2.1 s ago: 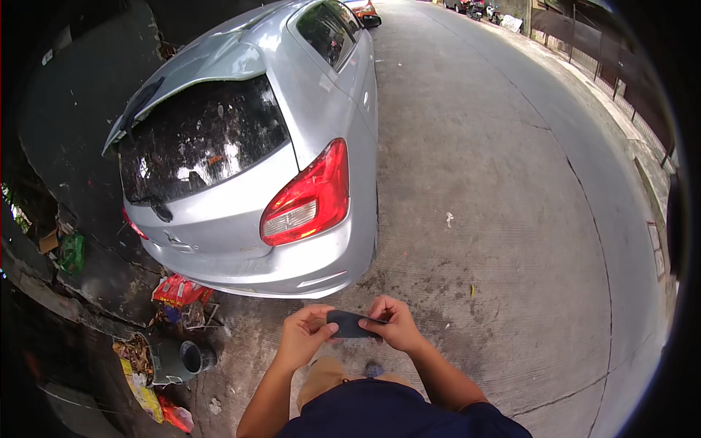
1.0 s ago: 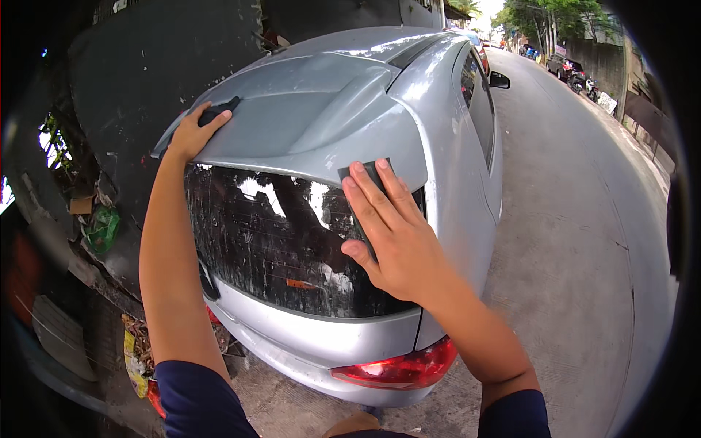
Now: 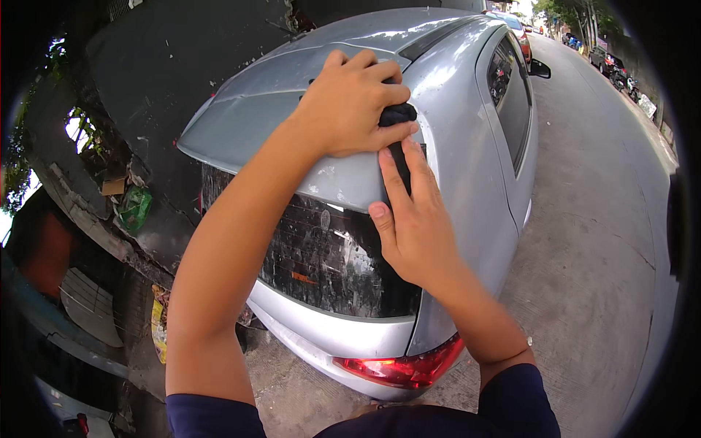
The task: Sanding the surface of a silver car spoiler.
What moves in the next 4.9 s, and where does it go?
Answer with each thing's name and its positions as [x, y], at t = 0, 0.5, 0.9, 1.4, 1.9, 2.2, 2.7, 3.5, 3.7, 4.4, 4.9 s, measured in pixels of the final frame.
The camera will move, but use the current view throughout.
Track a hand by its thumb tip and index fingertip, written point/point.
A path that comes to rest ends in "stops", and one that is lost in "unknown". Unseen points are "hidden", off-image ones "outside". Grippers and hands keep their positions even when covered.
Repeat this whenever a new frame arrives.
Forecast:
dark gray sandpaper sheet: [402, 166] [387, 187] [403, 129] [403, 194] [463, 218] [456, 267] [441, 301] [381, 145] [399, 188] [405, 166] [396, 148]
dark navy cloth: [389, 112] [323, 75] [277, 88] [269, 95] [249, 98] [254, 110] stops
left hand: [408, 127]/[393, 101] [350, 77]/[327, 72] [299, 89]/[276, 80] [282, 98]/[267, 86] [265, 99]/[234, 80] [440, 304]/[438, 208] [430, 268]/[432, 265] [359, 112]/[335, 87] [353, 110]/[330, 84] stops
right hand: [370, 203]/[387, 150] [361, 232]/[373, 176] [372, 171]/[394, 121] [389, 236]/[400, 181] [487, 229]/[467, 190] [483, 260]/[476, 235] [437, 321]/[432, 287] [378, 178]/[388, 125] [398, 221]/[399, 173] [409, 200]/[414, 149] [392, 193]/[411, 139]

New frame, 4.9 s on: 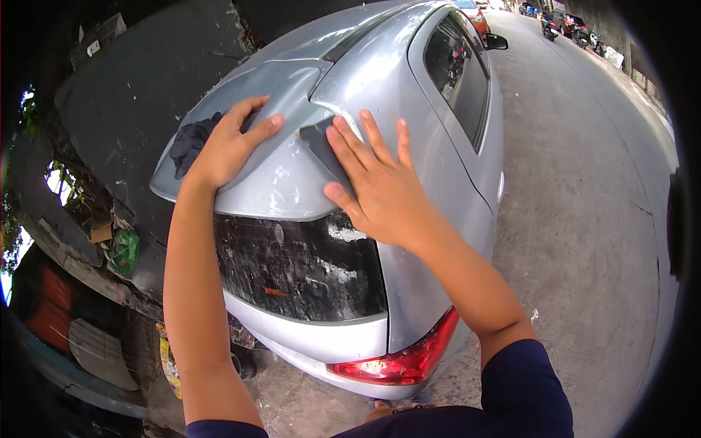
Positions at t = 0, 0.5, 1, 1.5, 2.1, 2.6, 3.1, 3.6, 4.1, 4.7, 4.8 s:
dark gray sandpaper sheet: [326, 149] [334, 182] [346, 200] [347, 208] [312, 236] [312, 158] [295, 225] [309, 147] [332, 197] [412, 204] [420, 199]
left hand: [280, 115]/[265, 103] [278, 117]/[262, 102] [275, 117]/[262, 104] [271, 116]/[260, 105] [270, 117]/[259, 106] [274, 114]/[265, 107] [268, 112]/[260, 102] [276, 111]/[267, 104] [282, 118]/[266, 102] [321, 183]/[315, 119] [344, 205]/[338, 135]
right hand: [331, 194]/[341, 136] [333, 220]/[346, 163] [327, 247]/[347, 194] [333, 256]/[338, 197] [312, 285]/[305, 219] [301, 203]/[314, 149] [290, 248]/[299, 186] [298, 205]/[314, 145] [319, 220]/[327, 161] [387, 234]/[398, 168] [405, 223]/[420, 159]

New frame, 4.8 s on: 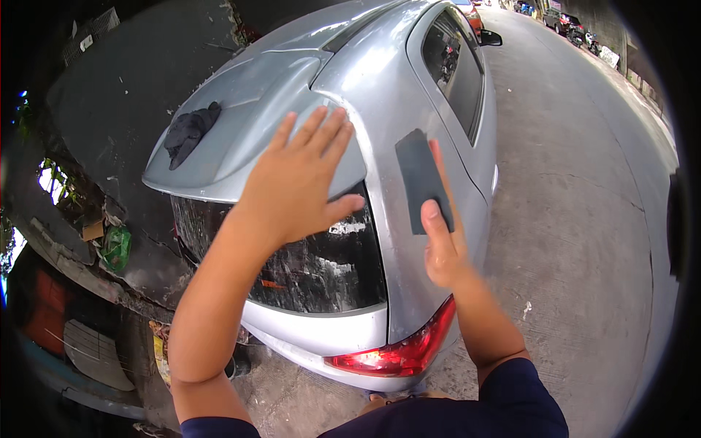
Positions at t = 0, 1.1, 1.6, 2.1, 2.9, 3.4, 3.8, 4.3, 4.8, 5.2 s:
dark gray sandpaper sheet: [423, 182] [291, 183] [312, 183] [333, 168] [347, 184] [436, 180] [362, 166] [331, 185] [361, 186] [346, 189]
left hand: [343, 190]/[337, 119] [193, 155]/[207, 144] [195, 164]/[206, 150] [195, 161]/[206, 147] [220, 184]/[220, 153] [336, 231]/[354, 203] [230, 220]/[233, 188] [244, 220]/[231, 185] stops
right hand: [409, 205]/[421, 143] [333, 222]/[273, 187] [336, 241]/[290, 198] [354, 225]/[301, 189] [374, 235]/[325, 194] [436, 189]/[428, 138] [347, 187]/[350, 164] [311, 194]/[314, 171] [328, 197]/[337, 176] [322, 204]/[329, 184]

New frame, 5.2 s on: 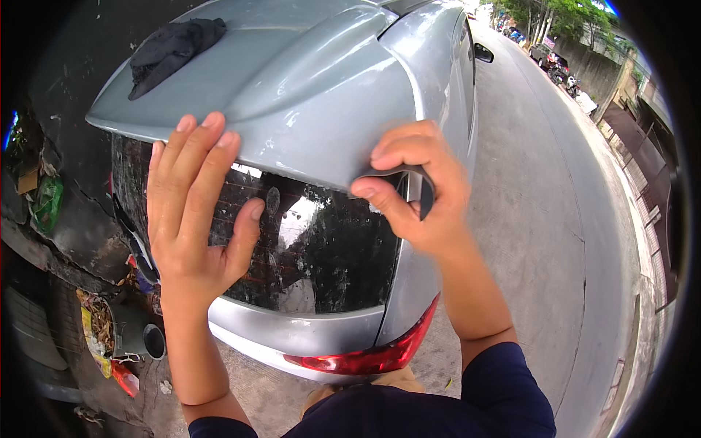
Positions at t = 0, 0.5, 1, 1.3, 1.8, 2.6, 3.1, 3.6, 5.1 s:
dark gray sandpaper sheet: [399, 180] [349, 148] [420, 175] [437, 172] [444, 149] [433, 192] [433, 187] [426, 79] [314, 157]
left hand: [245, 194]/[234, 135] [229, 182]/[214, 121] [236, 190]/[213, 123] [231, 186]/[202, 120] [236, 183]/[202, 119] [238, 186]/[202, 123] [246, 188]/[206, 124] [219, 142]/[210, 95] [160, 104]/[179, 88]
right hand: [356, 189]/[382, 168] [300, 159]/[321, 123] [382, 166]/[405, 157] [394, 161]/[412, 167] [411, 136]/[423, 148] [410, 161]/[420, 172] [408, 155]/[420, 164] [389, 75]/[406, 87] [349, 240]/[296, 183]

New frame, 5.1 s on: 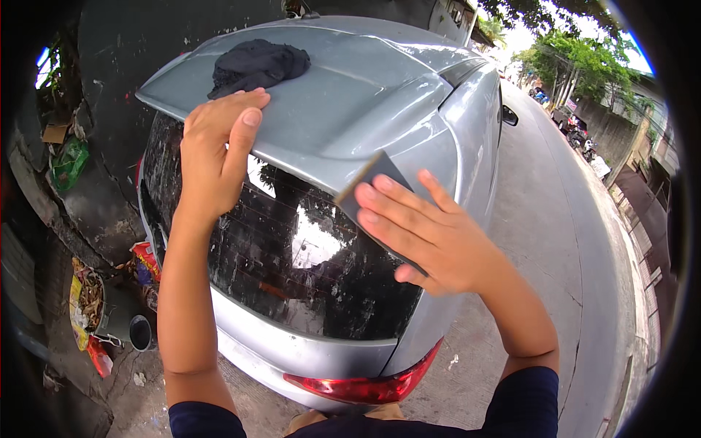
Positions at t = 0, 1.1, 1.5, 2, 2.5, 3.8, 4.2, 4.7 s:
dark gray sandpaper sheet: [376, 197] [440, 161] [453, 154] [439, 182] [429, 232] [432, 147] [396, 177] [508, 214]
left hand: [247, 108]/[261, 98] [246, 106]/[258, 97] [239, 106]/[255, 97] [240, 105]/[257, 94] [380, 233]/[392, 137] [253, 180]/[213, 145] [257, 185]/[233, 159] [381, 224]/[363, 146]
right hand: [390, 273]/[359, 216] [410, 205]/[425, 149] [402, 210]/[412, 151] [393, 249]/[406, 185] [435, 278]/[447, 217] [438, 205]/[412, 141] [431, 232]/[401, 159] [504, 213]/[500, 168]

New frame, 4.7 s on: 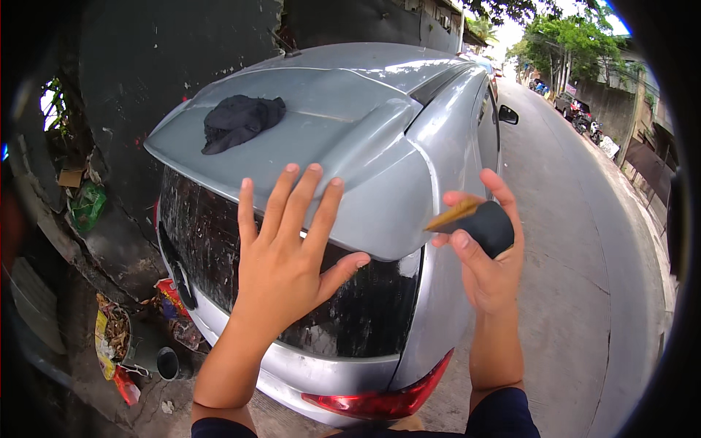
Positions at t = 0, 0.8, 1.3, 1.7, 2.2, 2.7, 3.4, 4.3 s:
dark gray sandpaper sheet: [480, 224] [417, 138] [422, 138] [403, 153] [439, 145] [431, 133] [442, 142] [426, 144]
left hand: [356, 252]/[327, 184] [266, 81]/[247, 87] [259, 86]/[247, 108] [240, 92]/[237, 108] [245, 92]/[239, 105] stops
right hand: [472, 225]/[469, 178] [387, 148]/[400, 147] [389, 149]/[402, 150] [392, 156]/[407, 155] [413, 145]/[423, 146] [407, 127]/[420, 129] [415, 136]/[427, 138] [407, 142]/[419, 144]

